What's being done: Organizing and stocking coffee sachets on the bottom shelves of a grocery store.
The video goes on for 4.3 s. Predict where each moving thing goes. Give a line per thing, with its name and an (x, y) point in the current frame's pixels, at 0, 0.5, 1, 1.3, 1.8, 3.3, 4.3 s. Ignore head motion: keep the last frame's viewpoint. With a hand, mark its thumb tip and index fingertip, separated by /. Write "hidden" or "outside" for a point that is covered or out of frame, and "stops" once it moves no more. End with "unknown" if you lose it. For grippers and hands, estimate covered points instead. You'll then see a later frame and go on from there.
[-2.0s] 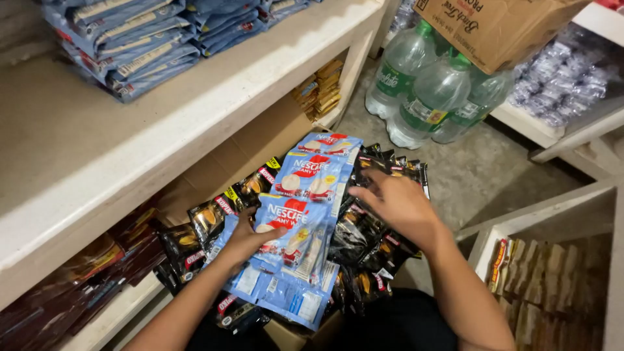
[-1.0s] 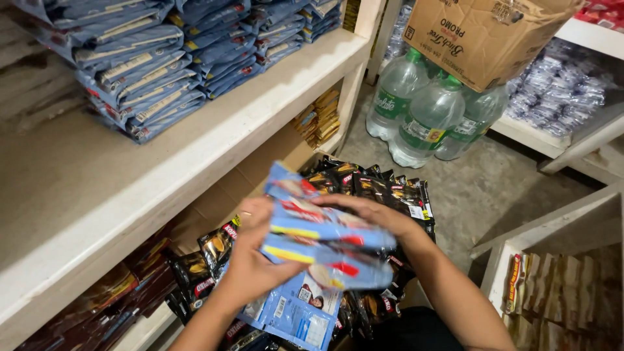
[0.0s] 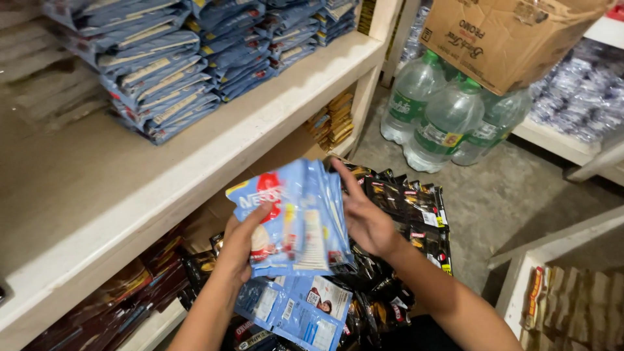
blue Nescafe sachet strip bundle: (291, 216) (311, 222) (308, 219) (298, 215) (380, 70) outside outside
left hand: (270, 208)/(264, 212) (296, 216)/(231, 176) (282, 210)/(269, 194) (281, 206)/(265, 193) (269, 207)/(243, 170) (255, 135)/(241, 120) outside
right hand: (346, 204)/(336, 161) (329, 220)/(328, 172) (330, 226)/(325, 201) (327, 225)/(318, 213) (365, 128)/(433, 67) outside outside

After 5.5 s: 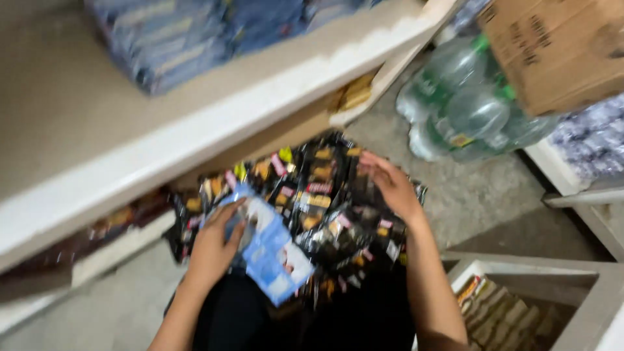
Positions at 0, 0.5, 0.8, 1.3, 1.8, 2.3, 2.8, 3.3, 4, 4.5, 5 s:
blue Nescafe sachet strip: (265, 244) (252, 244) (218, 241) (316, 226) (358, 240) (315, 220) (336, 227) (320, 227) (345, 49) outside hidden
left hand: (244, 227)/(247, 200) (230, 213)/(224, 203) (198, 255)/(195, 243) (233, 295)/(233, 281) (281, 233)/(265, 215) (269, 220)/(261, 212) (355, 282)/(346, 229) (291, 223)/(294, 207) (260, 259)/(262, 240) (262, 252)/(261, 234) (259, 257)/(258, 239)
right hand: (372, 174)/(362, 152) (282, 266)/(273, 235) (287, 252)/(287, 222) (382, 224)/(386, 203) (444, 251)/(446, 235) (351, 233)/(370, 210) (345, 238)/(368, 203) (345, 230)/(344, 207) unknown

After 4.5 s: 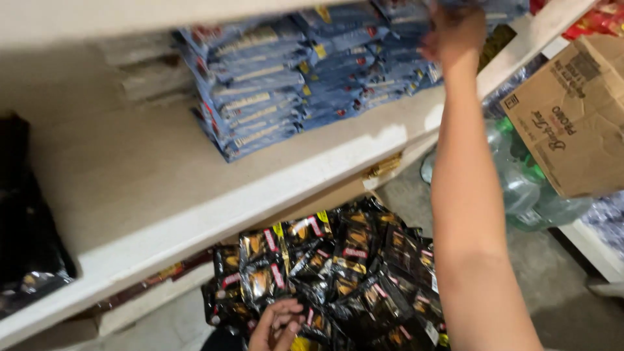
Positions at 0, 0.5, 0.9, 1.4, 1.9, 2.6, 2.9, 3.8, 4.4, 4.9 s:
black Kopiko sachet strip: (388, 292) (388, 292) (388, 292) (396, 311) (330, 326) (375, 316) (427, 330) (399, 317) (275, 312) (308, 322)
left hand: (296, 326)/(293, 305) (296, 334)/(294, 311) outside/(314, 340) outside/(315, 345) outside/(283, 347) (273, 339)/(270, 304) (299, 320)/(274, 291) outside/(247, 350) unknown
right hand: (434, 8)/(436, 19) (387, 33)/(382, 14) (391, 285)/(386, 254) (377, 328)/(391, 294) outside (396, 349)/(403, 310) outside unknown

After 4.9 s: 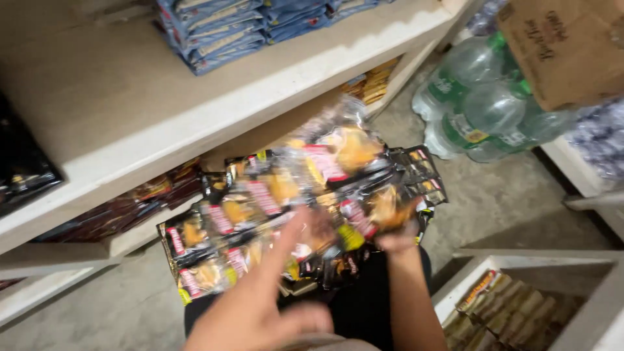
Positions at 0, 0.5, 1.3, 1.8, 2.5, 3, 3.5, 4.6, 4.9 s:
black Kopiko sachet strip: (293, 210) (295, 212) (334, 191) (387, 145) (310, 183) (323, 203) (313, 221) (303, 201) (297, 207)
left hand: (321, 318)/(295, 228) (191, 264)/(184, 258) (267, 221)/(247, 200) (341, 234)/(306, 187) (192, 271)/(198, 237) (211, 285)/(217, 256) (216, 268)/(186, 254) (221, 244)/(207, 233) (221, 243)/(208, 232)
right hand: (421, 197)/(376, 193) (358, 193)/(368, 178) (451, 183)/(452, 183) (489, 113)/(493, 83) (444, 154)/(449, 140) (458, 166)/(462, 157) (424, 186)/(426, 182) (406, 163)/(403, 143) (358, 190)/(347, 166)

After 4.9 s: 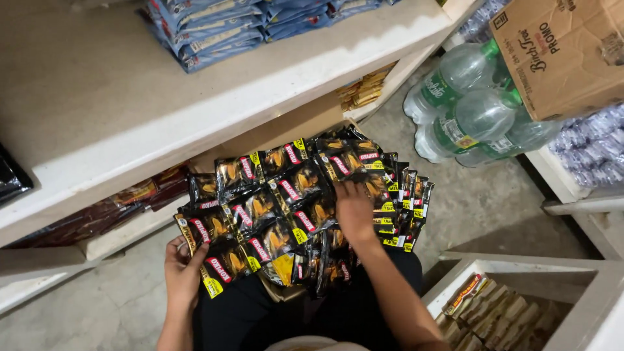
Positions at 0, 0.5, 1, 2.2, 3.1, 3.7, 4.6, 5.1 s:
black Kopiko sachet strip: (285, 213) (277, 211) (304, 206) (316, 221) (298, 223) (333, 243) (325, 216) (254, 206)
left hand: (203, 249)/(189, 237) (201, 253)/(172, 233) (289, 182)/(290, 155) (299, 208)/(285, 214) (272, 220)/(258, 198) (304, 264)/(297, 225) (311, 242)/(287, 202) (206, 207)/(193, 179)
right hand: (347, 197)/(337, 172) (351, 185)/(356, 180) (347, 204)/(355, 171) (371, 203)/(369, 196) (326, 224)/(338, 191) (357, 253)/(363, 223) (330, 245)/(354, 205) (277, 209)/(290, 177)

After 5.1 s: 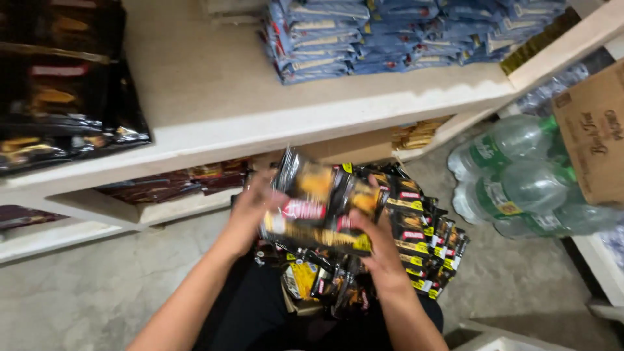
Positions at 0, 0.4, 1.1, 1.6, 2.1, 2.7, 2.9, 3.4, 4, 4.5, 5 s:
black Kopiko sachet strip: (324, 205) (240, 158) (232, 45) (236, 46) (246, 65) (238, 61) (231, 43) (236, 80) (244, 86) (246, 68) (239, 33)
left hand: (290, 194)/(276, 171) (244, 170)/(188, 161) (220, 26)/(189, 22) (218, 57)/(199, 37) (209, 56)/(196, 34) (212, 63)/(196, 32) (203, 58)/(190, 30) (201, 66)/(192, 43) (206, 64)/(206, 43) (217, 65)/(219, 42) (205, 35)/(189, 10)
right hand: (346, 211)/(356, 189) (285, 173)/(314, 155) (269, 98)/(286, 70) (267, 95)/(279, 59) (274, 85)/(276, 56) (266, 96)/(268, 59) (268, 95)/(270, 53) (275, 100)/(277, 75) (277, 100)/(279, 82) (282, 91)/(276, 55) (275, 93)/(273, 56)

